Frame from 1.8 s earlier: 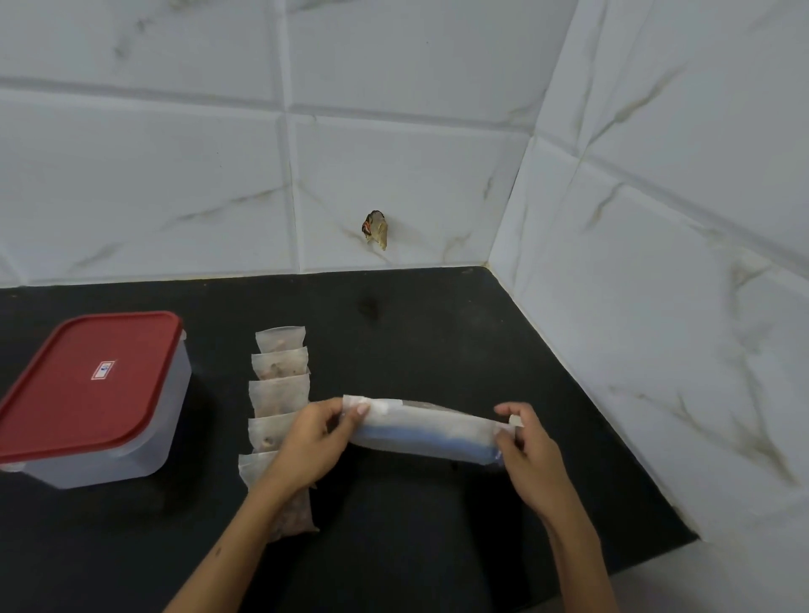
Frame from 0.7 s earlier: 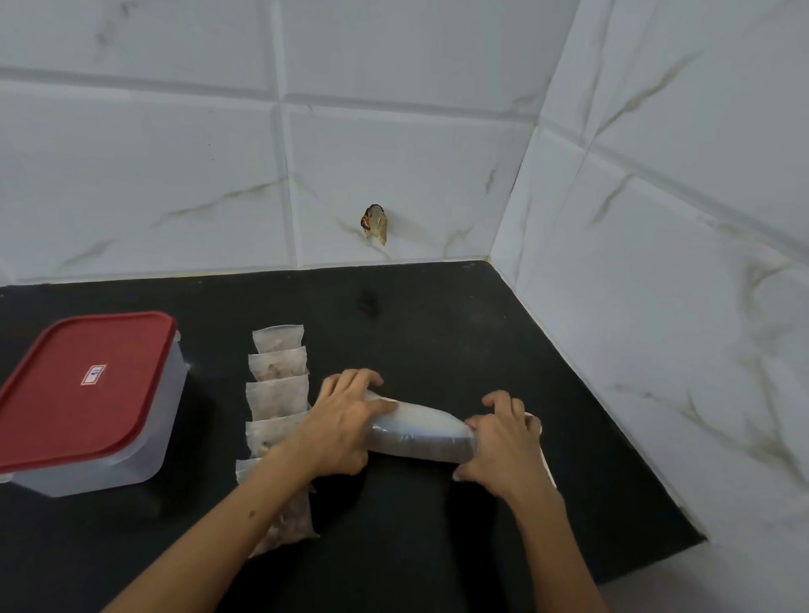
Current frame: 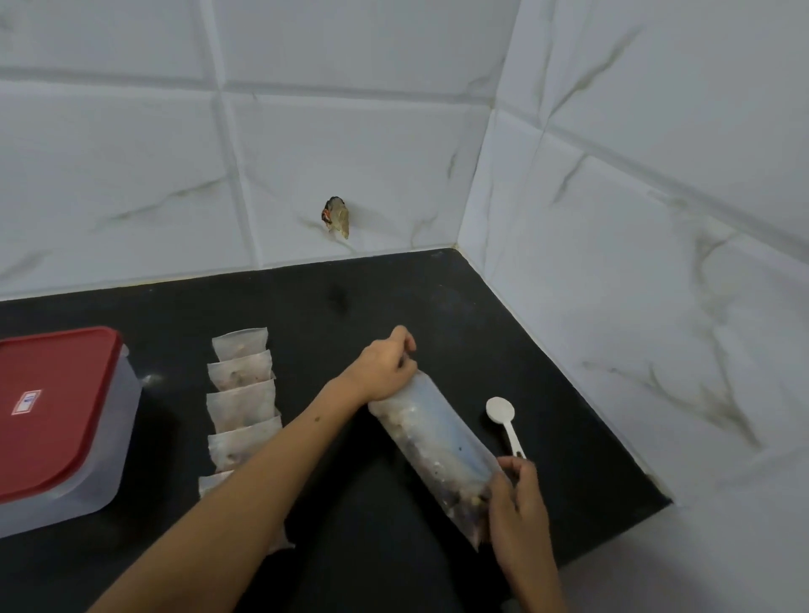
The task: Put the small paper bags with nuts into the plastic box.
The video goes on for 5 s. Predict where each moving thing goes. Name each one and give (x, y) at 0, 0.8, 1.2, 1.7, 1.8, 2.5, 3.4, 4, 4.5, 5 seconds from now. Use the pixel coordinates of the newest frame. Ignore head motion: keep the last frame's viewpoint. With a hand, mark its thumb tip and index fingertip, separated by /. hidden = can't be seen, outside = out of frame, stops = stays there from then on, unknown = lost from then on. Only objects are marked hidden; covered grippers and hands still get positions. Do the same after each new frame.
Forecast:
large translucent zip bag of nuts: (439, 452) (459, 457) (465, 452) (478, 446) stops
red plastic lid: (32, 411) (32, 411) (32, 411) (32, 411) (32, 411) (32, 411) (25, 404) outside outside outside
clear plastic box: (76, 474) (76, 474) (76, 474) (76, 474) (76, 474) (76, 474) (66, 485) (38, 495) (31, 434) (31, 434)
left hand: (409, 359)/(413, 352) (472, 419)/(476, 389) (473, 418)/(479, 390) (219, 332)/(250, 305) (17, 337)/(98, 310) outside/(33, 369) (8, 354)/(30, 366) (22, 376)/(8, 382) outside outside
right hand: (494, 469)/(486, 462) (432, 486)/(460, 463) (431, 494)/(460, 468) (392, 439)/(427, 389) (332, 418)/(364, 374) (88, 326)/(128, 343) (80, 310)/(86, 297) (5, 280)/outside outside outside

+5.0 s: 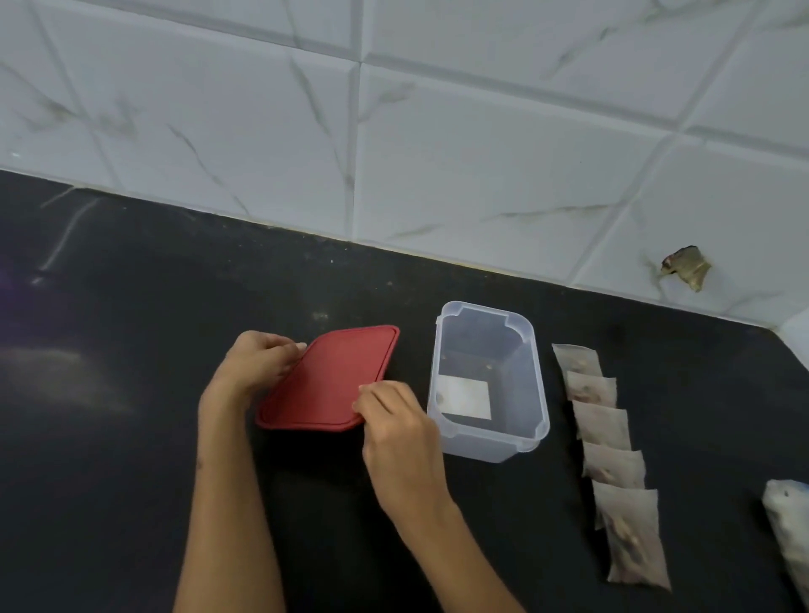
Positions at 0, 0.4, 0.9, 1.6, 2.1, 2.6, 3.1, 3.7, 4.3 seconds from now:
large translucent zip bag of nuts: (793, 537) (793, 537) (793, 537) (799, 587) (672, 428) (485, 372) (490, 392) (484, 380) (511, 409)
red plastic lid: (331, 377) (324, 402) (318, 397) stops
left hand: (305, 350)/(301, 356) (308, 351)/(280, 353) (624, 369)/(651, 373) outside (717, 431)/(688, 412) (473, 352)/(472, 368) (483, 381)/(479, 350) (478, 401)/(476, 388) (611, 464)/(596, 452)
right hand: (373, 430)/(352, 413) (370, 486)/(347, 449) outside/(796, 440) outside (744, 429)/(751, 395) (509, 359)/(505, 349) (514, 381)/(505, 362) (490, 397)/(496, 387) (661, 474)/(658, 469)

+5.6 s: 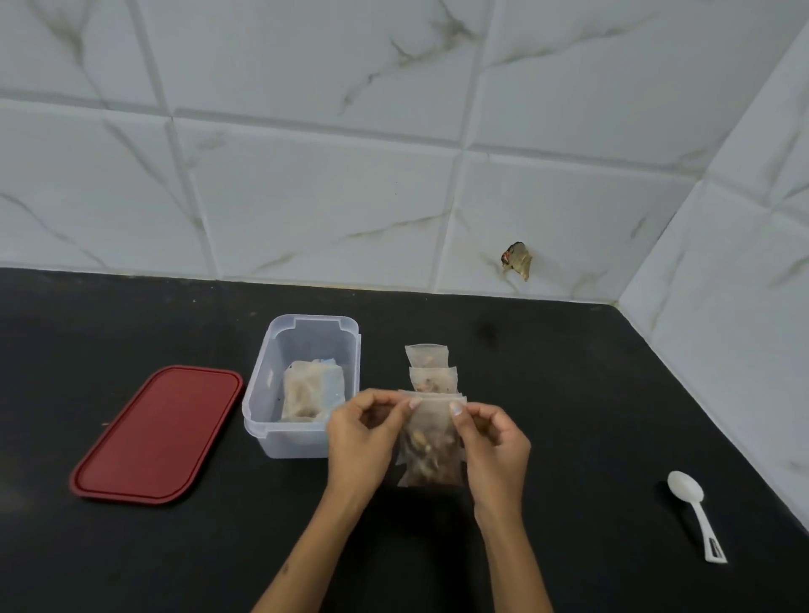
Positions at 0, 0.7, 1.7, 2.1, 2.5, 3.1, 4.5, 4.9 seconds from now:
small bag of nuts: (431, 439) (302, 367) (311, 363) stops
small bag of nuts: (431, 427) (313, 365) (306, 381) (306, 381) (306, 381) (306, 381) hidden hidden
small bag of nuts: (435, 410) (435, 410) (435, 410) (431, 418) (435, 401) (434, 394) (308, 398) (311, 393)
small bag of nuts: (434, 379) (434, 379) (434, 379) (434, 379) (430, 384) (431, 383) (309, 390) (311, 386)
left hand: (411, 404)/(410, 400) (292, 311)/(282, 344) (406, 377)/(402, 372) (410, 393)/(412, 400) (414, 374)/(418, 382) (413, 367)/(419, 374) (295, 393)/(299, 387) (295, 389)/(307, 378)
right hand: (454, 406)/(457, 410) (311, 340)/(317, 335) (453, 391)/(463, 386) (450, 400)/(445, 402) (452, 372)/(447, 376) (452, 369)/(452, 369) (306, 388)/(312, 370) (298, 391)/(312, 381)

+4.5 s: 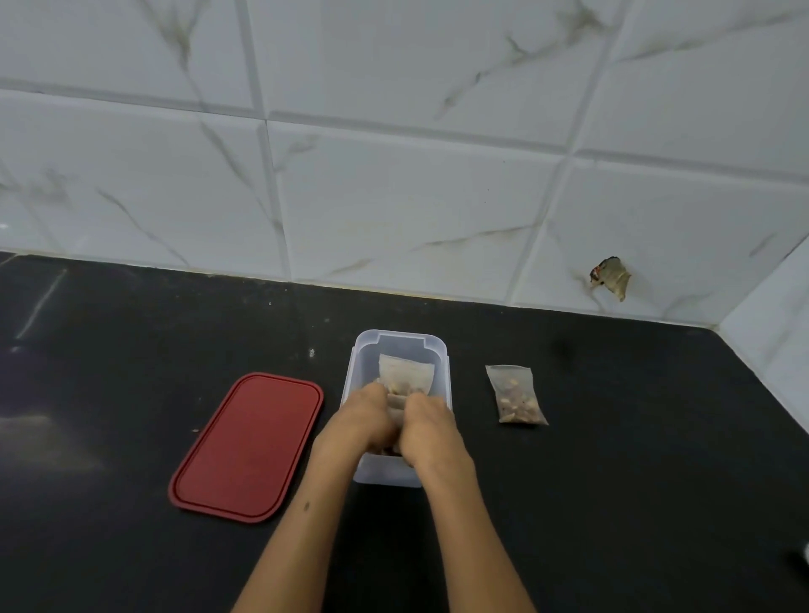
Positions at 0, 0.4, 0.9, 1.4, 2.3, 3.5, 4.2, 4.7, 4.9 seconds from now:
red plastic lid: (248, 445) (248, 445) (248, 445) (248, 445) (248, 445) (256, 442) (297, 334) (414, 378) (414, 395)
small bag of nuts: (516, 396) (516, 396) (511, 391) (519, 396) (410, 392) (381, 413) (381, 413) hidden hidden
left hand: (394, 422)/(397, 415) (396, 420)/(406, 406) (520, 398)/(518, 386) (506, 363)/(501, 374) (383, 357)/(379, 380) (212, 392)/(194, 415) (291, 329)/(300, 305) (373, 354)/(350, 323) (375, 362)/(368, 340)
right hand: (407, 419)/(409, 397) (399, 422)/(409, 409) (534, 387)/(550, 380) (529, 360)/(534, 376) (442, 363)/(434, 365) (256, 432)/(288, 398) (283, 298)/(267, 312) (466, 358)/(469, 341) (459, 386)/(464, 363)

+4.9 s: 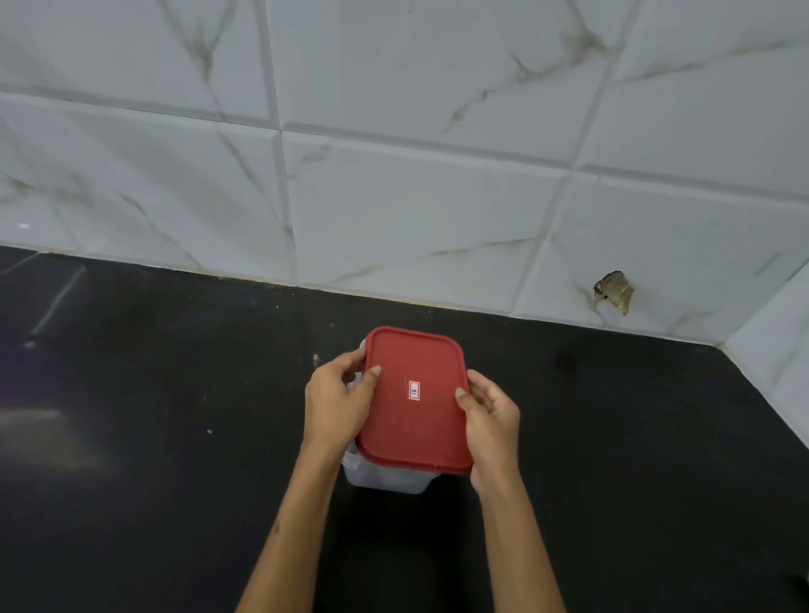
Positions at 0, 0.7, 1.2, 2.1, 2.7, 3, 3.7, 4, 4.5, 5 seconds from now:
red plastic lid: (413, 398) (398, 397) (397, 396) (402, 399) (401, 393) (395, 394) (383, 397) (388, 401) (488, 429) (564, 461)
clear plastic box: (389, 468) (389, 468) (389, 468) (389, 468) (389, 468) (389, 468) (377, 466) (381, 469) (484, 507) (571, 545)
left hand: (376, 364)/(370, 343) (356, 368)/(347, 349) (361, 368)/(356, 353) (388, 323)/(392, 328) (395, 331)/(386, 317) (399, 352)/(382, 329) (363, 343)/(359, 339) (346, 385)/(353, 383) (429, 420)/(436, 402) (487, 449)/(511, 440)
right hand: (458, 391)/(464, 369) (447, 384)/(459, 360) (444, 388)/(457, 365) (429, 330)/(429, 352) (436, 334)/(456, 323) (418, 363)/(452, 350) (418, 368)/(448, 352) (429, 395)/(428, 395) (539, 426)/(514, 419) (594, 449)/(571, 453)

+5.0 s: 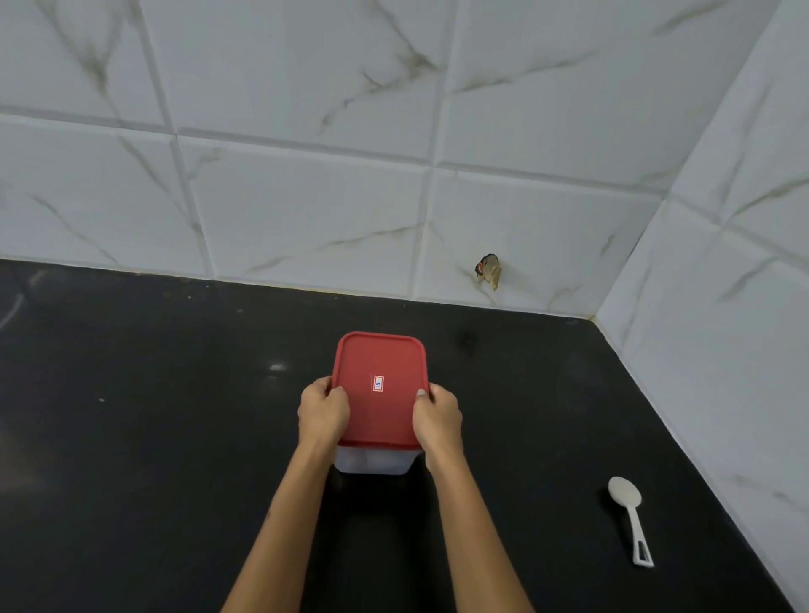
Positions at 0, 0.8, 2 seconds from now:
red plastic lid: (379, 389) (399, 393) (399, 393)
clear plastic box: (377, 452) (398, 450) (398, 450)
white measuring spoon: (632, 513) (632, 513) (460, 422)
left hand: (334, 392)/(354, 383) (592, 450)/(599, 485) (463, 438)/(470, 429)
right hand: (425, 388)/(409, 393) (651, 458)/(648, 449) (467, 441)/(463, 425)

